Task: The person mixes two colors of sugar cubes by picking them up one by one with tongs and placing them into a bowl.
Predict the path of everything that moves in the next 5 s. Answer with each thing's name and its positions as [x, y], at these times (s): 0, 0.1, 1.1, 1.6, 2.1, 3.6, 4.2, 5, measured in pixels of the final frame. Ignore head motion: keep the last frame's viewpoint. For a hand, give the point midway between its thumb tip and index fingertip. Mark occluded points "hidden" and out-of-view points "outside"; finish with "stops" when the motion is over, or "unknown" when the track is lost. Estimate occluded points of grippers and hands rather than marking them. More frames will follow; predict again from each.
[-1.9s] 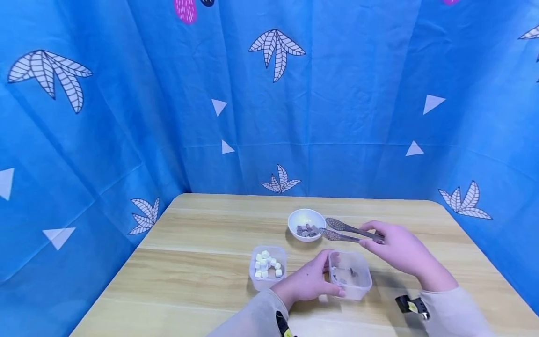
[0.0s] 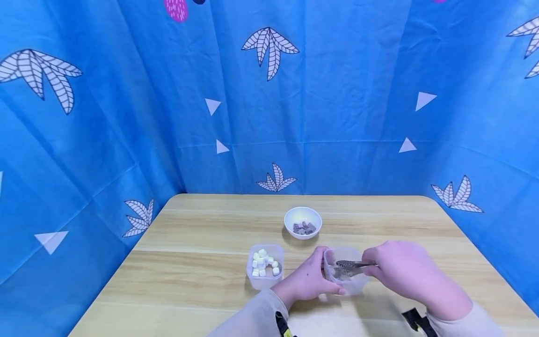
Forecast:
metal tongs: [357, 267] [357, 263] [339, 217] [334, 218] [334, 217] [354, 259] [359, 255] [352, 222]
right hand: [363, 275] [363, 271] [343, 222] [337, 224] [337, 222] [359, 259] [363, 256] [358, 225]

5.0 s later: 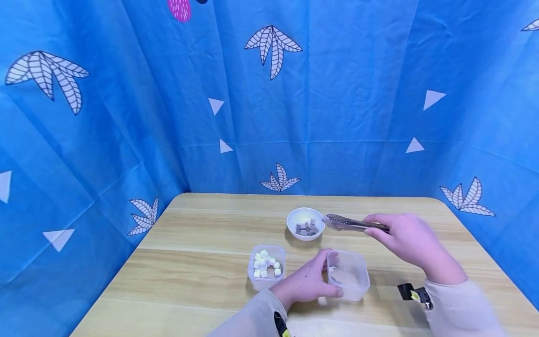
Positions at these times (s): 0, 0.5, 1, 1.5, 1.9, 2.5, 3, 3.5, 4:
metal tongs: [355, 225] [346, 221] [345, 222] [356, 226] [369, 248] [359, 272] [358, 261] [359, 267] [366, 258]
brown sugar cube: [325, 220] [323, 215] [313, 223] hidden hidden hidden hidden hidden hidden
right hand: [361, 228] [351, 226] [349, 227] [362, 228] [376, 247] [364, 274] [364, 264] [364, 269] [372, 258]

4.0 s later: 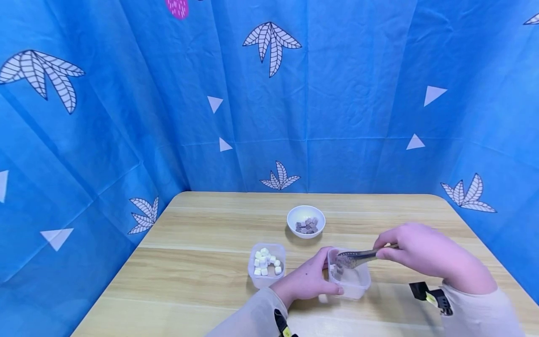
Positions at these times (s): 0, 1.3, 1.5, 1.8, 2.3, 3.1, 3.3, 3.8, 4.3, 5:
metal tongs: [365, 256] [345, 222] [345, 222] [347, 223] [364, 233] [357, 266] [356, 264] [363, 256] [363, 233] [349, 227]
brown sugar cube: [339, 261] [323, 218] [323, 218] hidden hidden hidden hidden hidden hidden hidden
brown sugar cube: hidden hidden hidden hidden hidden hidden hidden [335, 261] [332, 234] [323, 224]
right hand: [371, 256] [350, 227] [350, 227] [353, 227] [371, 235] [360, 267] [360, 265] [368, 254] [370, 235] [353, 230]

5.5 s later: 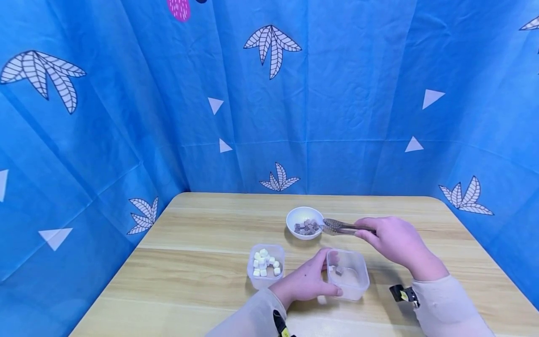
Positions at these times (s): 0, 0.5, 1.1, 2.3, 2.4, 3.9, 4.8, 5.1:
metal tongs: [348, 228] [358, 230] [369, 248] [357, 262] [357, 262] [343, 224] stops
brown sugar cube: [339, 271] [339, 271] [339, 271] [337, 269] [337, 268] [319, 221] hidden hidden
right hand: [353, 231] [364, 232] [375, 246] [361, 263] [361, 262] [349, 229] [351, 228] [355, 229]

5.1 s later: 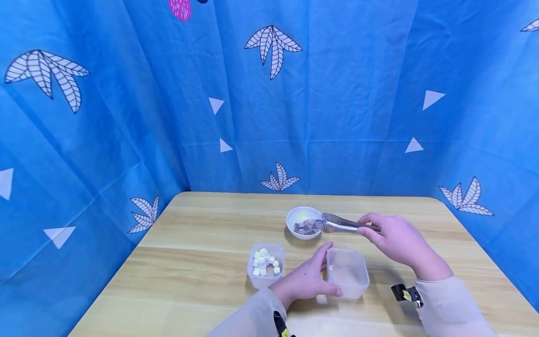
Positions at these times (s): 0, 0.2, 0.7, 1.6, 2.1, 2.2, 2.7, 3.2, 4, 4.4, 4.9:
metal tongs: [346, 225] [346, 226] [349, 220] [334, 229] [309, 243] [303, 246] [282, 250] [281, 250] [314, 220] [322, 221] [326, 225]
clear plastic tub for brown sugar cubes: [348, 273] [336, 274] stops
white sugar cube: hidden hidden hidden hidden hidden hidden hidden [263, 252] [288, 219] [302, 221] [306, 226]
left hand: [335, 266] [333, 267] [315, 264] [253, 260] [262, 260] stops
right hand: [355, 229] [357, 230] [359, 227] [343, 234] [315, 245] [308, 247] [288, 252] [288, 253] [322, 225] [331, 225] [332, 227]

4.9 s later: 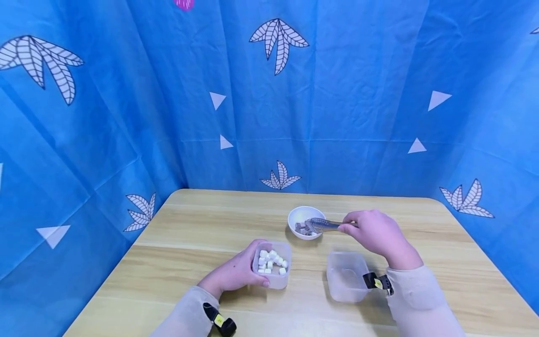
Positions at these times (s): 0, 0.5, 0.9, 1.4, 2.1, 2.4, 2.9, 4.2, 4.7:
metal tongs: [331, 226] [321, 229] [296, 246] [287, 252] [288, 251] [288, 253] [294, 245] [338, 221] [336, 220]
white sugar cube: hidden hidden hidden hidden hidden [273, 254] [273, 245] [319, 221] [311, 225]
right hand: [337, 229] [327, 235] [302, 248] [294, 255] [294, 256] [293, 257] [300, 248] [344, 226] [342, 225]

